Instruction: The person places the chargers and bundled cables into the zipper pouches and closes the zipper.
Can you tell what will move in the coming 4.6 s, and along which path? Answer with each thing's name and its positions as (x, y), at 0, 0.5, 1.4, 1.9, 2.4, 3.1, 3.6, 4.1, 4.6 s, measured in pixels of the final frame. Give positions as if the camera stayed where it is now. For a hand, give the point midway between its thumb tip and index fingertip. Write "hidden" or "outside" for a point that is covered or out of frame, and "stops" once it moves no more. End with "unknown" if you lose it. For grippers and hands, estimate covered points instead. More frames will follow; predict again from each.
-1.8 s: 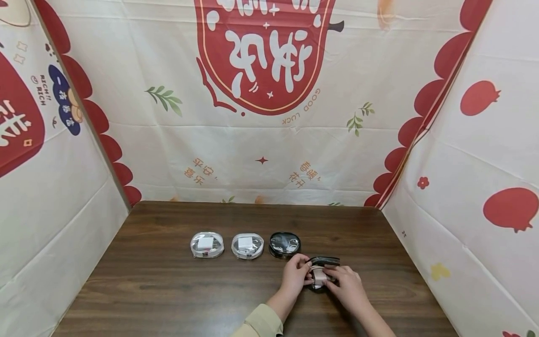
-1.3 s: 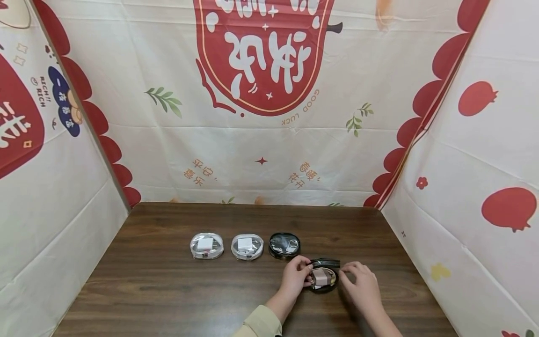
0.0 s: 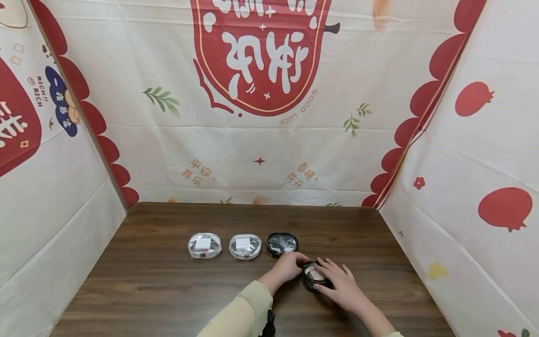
left hand: (313, 266) (313, 267) (310, 269) (309, 273) (309, 278) (311, 285) (309, 277) (307, 273) (305, 279)
right hand: (322, 275) (322, 279) (322, 280) (321, 282) (320, 282) (319, 281) (322, 284) (317, 286) (316, 287)

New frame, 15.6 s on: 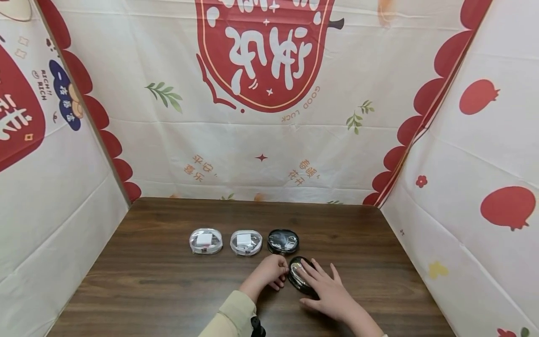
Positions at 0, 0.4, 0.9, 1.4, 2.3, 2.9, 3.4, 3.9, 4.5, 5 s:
black-rimmed clear oval zipper pouch: (304, 275) (303, 274) (304, 275) (305, 276) (306, 274) (311, 270) (319, 260) (322, 251) (322, 246) (322, 243)
left hand: (296, 272) (294, 270) (296, 275) (297, 278) (297, 265) (303, 263) (314, 262) (319, 256) (319, 250) (319, 249)
right hand: (307, 283) (306, 282) (307, 282) (308, 282) (323, 284) (332, 286) (340, 270) (343, 259) (342, 252) (343, 249)

